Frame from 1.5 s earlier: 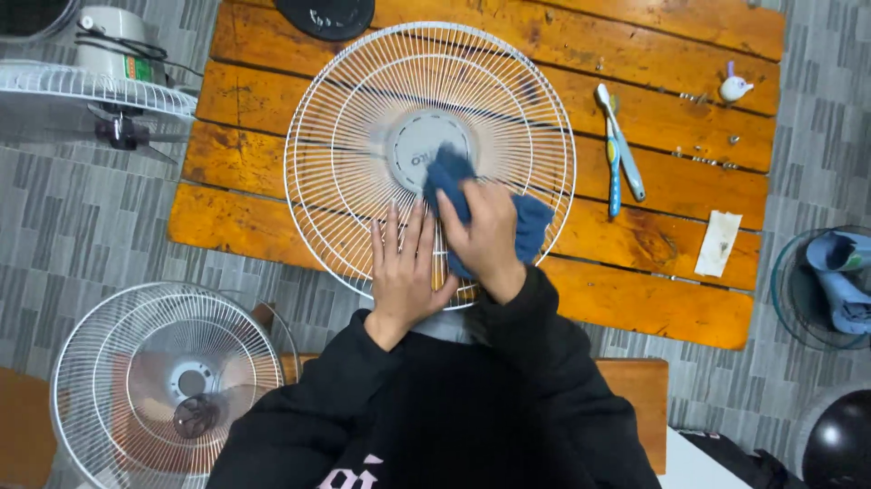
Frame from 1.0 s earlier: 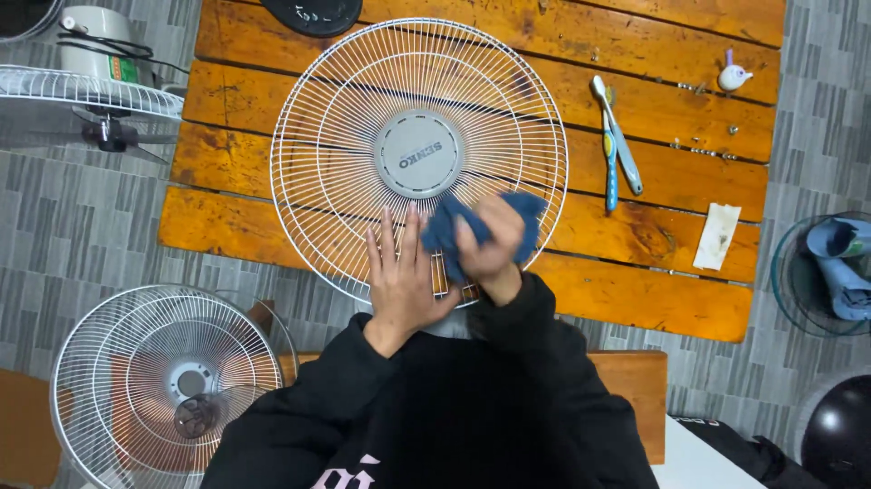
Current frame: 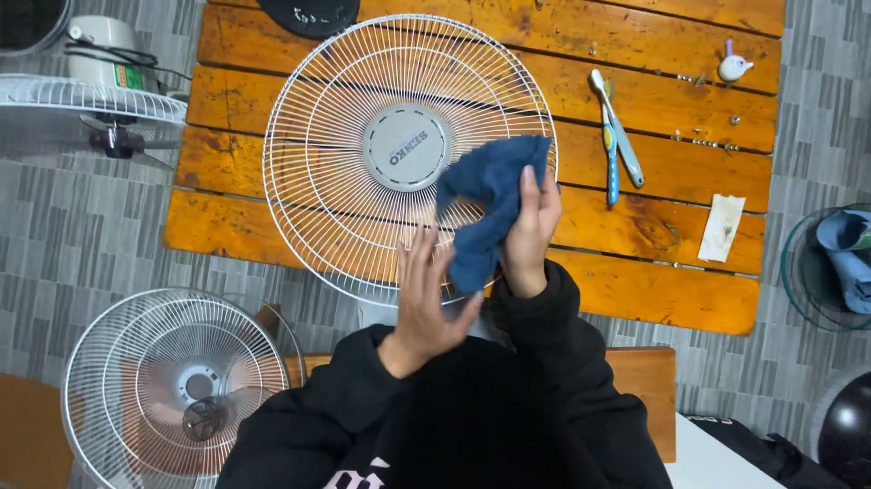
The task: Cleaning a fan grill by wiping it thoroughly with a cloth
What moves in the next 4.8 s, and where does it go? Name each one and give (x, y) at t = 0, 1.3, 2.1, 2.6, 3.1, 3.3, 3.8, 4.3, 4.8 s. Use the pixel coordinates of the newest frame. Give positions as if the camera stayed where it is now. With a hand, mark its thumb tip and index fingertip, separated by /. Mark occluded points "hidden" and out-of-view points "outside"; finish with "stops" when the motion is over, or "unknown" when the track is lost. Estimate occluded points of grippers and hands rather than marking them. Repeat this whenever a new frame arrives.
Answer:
white wire fan grill with grey Senko badge: (407, 148) (408, 157) (421, 162) (430, 165) (425, 168) (423, 165) (428, 167) (430, 175) (432, 173)
blue cloth: (490, 197) (494, 240) (500, 292) (484, 255) (470, 242) (473, 249) (453, 244) (439, 353) (481, 338)
left hand: (489, 297)/(457, 251) (406, 246)/(397, 212) (430, 254)/(420, 215) (421, 264)/(425, 223) (417, 266)/(422, 225) (419, 260)/(420, 225) (420, 272)/(416, 220) (413, 243)/(414, 209) (415, 244)/(415, 211)
right hand: (526, 168)/(519, 170) (446, 264)/(460, 254) (456, 294)/(474, 302) (425, 242)/(452, 223) (414, 201)/(441, 196) (422, 247)/(439, 223) (438, 217)/(454, 208) (446, 339)/(436, 321) (499, 307)/(474, 314)

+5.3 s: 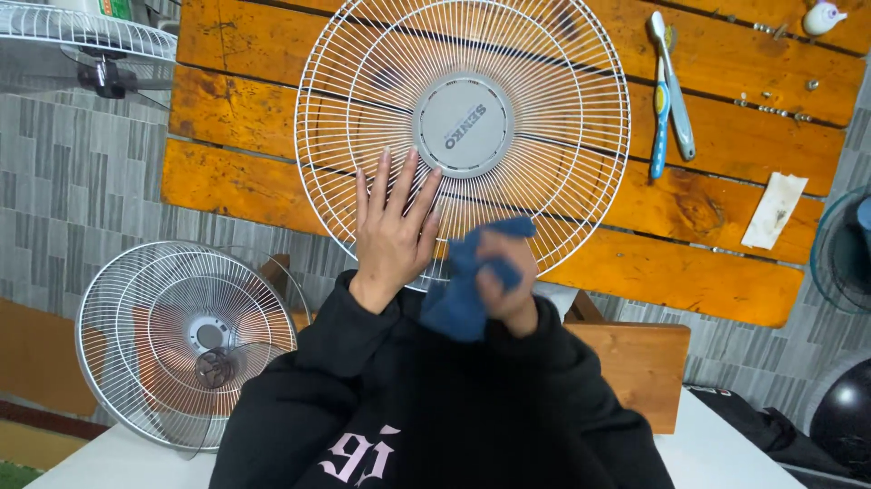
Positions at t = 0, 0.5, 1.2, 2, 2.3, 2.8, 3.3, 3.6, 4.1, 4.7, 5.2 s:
white wire fan grill with grey Senko badge: (463, 126) (465, 125) (455, 116) (454, 126) (451, 114) (449, 117) (469, 140) (468, 130) (467, 129) (484, 111) (483, 110)
blue cloth: (470, 278) (491, 197) (497, 190) (499, 232) (518, 263) (514, 257) (521, 188) (525, 150) (606, 112) (603, 124) (495, 256)
left hand: (439, 209)/(443, 170) (440, 209)/(445, 169) (446, 206)/(444, 165) (449, 216)/(444, 169) (456, 216)/(442, 164) (464, 225)/(450, 172) (470, 214)/(457, 176) (457, 194)/(454, 125) (463, 190)/(451, 125) (453, 186)/(432, 129) (458, 181)/(434, 125)
right hand: (481, 268)/(485, 251) (469, 213)/(494, 183) (464, 190)/(487, 183) (483, 247)/(500, 224) (505, 260)/(521, 253) (494, 257)/(513, 251) (510, 190)/(526, 171) (531, 182)/(520, 158) (591, 162)/(599, 118) (574, 141)/(603, 117) (480, 260)/(497, 237)

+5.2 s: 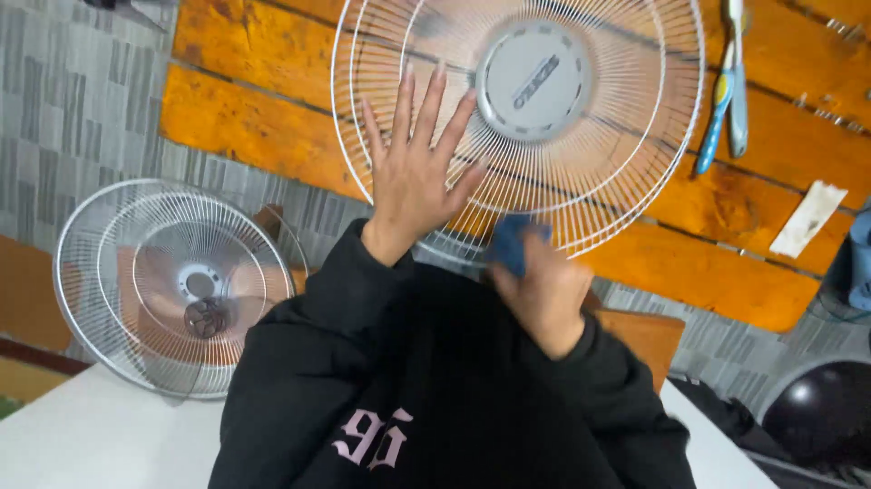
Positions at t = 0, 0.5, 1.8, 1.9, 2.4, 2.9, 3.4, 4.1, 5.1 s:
white wire fan grill with grey Senko badge: (532, 80) (531, 81) (530, 52) (531, 52) (532, 35) (542, 39) (513, 22) (530, 41) (536, 54)
blue cloth: (516, 243) (504, 265) (507, 165) (511, 122) (517, 111) (509, 110) (483, 65) (493, 86) (497, 55)
left hand: (489, 157)/(472, 89) (490, 157)/(474, 96) (478, 133)/(474, 75) (475, 129)/(479, 73) (455, 113)/(459, 65) (444, 100)/(455, 46) (419, 75)/(431, 22) (430, 97)/(444, 47) (414, 102)/(427, 71)
right hand: (498, 245)/(521, 223) (488, 268)/(510, 246) (481, 171)/(510, 157) (489, 132)/(516, 126) (493, 121)/(516, 110) (496, 140)/(507, 117) (453, 111)/(478, 75) (470, 135)/(490, 112) (463, 111)/(480, 77)

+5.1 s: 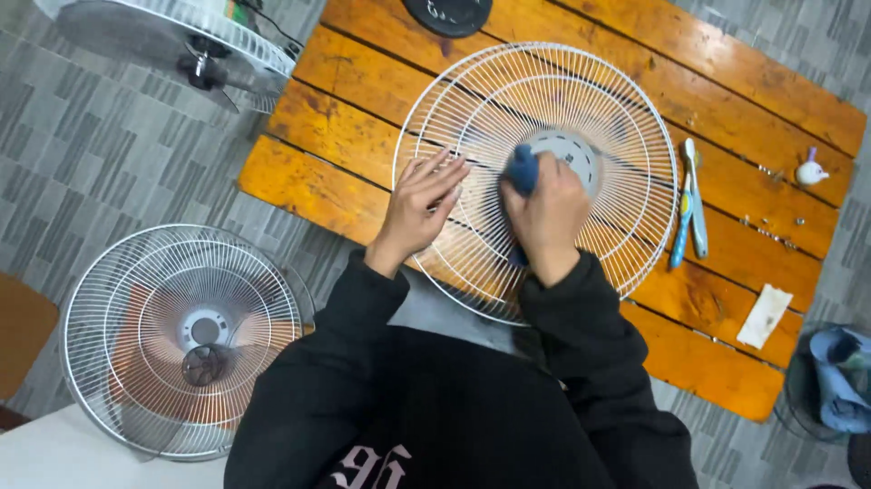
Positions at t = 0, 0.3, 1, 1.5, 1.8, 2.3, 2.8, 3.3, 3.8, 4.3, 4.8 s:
white wire fan grill with grey Senko badge: (555, 173) (563, 171) (566, 185) (553, 198) (565, 193) (565, 191) (562, 191) (558, 191) (572, 182) (562, 202) (556, 187)
blue cloth: (521, 171) (522, 156) (553, 182) (538, 191) (443, 220) (443, 210) (481, 174) (494, 131) (674, 268) (682, 259) (686, 224)
left hand: (461, 192)/(474, 173) (449, 184)/(454, 144) (442, 206)/(446, 170) (451, 246)/(429, 182) (461, 260)/(429, 175) (458, 261)/(423, 173) (462, 263)/(426, 172) (471, 261)/(422, 178) (447, 255)/(407, 196) (330, 249)/(310, 239) (240, 317)/(183, 328)
right hand: (490, 206)/(508, 184) (482, 198)/(503, 167) (551, 191)/(583, 156) (529, 230)/(548, 186) (430, 250)/(449, 226) (445, 229)/(464, 204) (466, 187)/(488, 163) (495, 148)/(508, 119) (677, 227)/(702, 238) (686, 223)/(686, 233) (671, 195)/(669, 193)

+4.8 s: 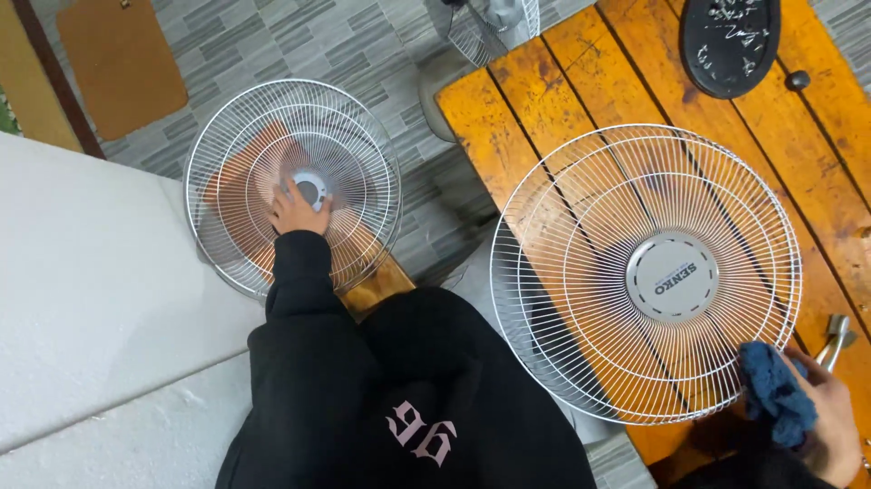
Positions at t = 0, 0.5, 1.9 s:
white wire fan grill with grey Senko badge: (670, 276) (668, 269) (746, 255)
blue cloth: (777, 393) (787, 382) outside
transparent fan blade with dark hub: (297, 212) (299, 211) (430, 214)
left hand: (328, 197)/(282, 175) (278, 179)/(278, 196) (441, 153)/(437, 185)
right hand: (784, 357)/(779, 354) (787, 352)/(776, 351) (839, 463)/outside

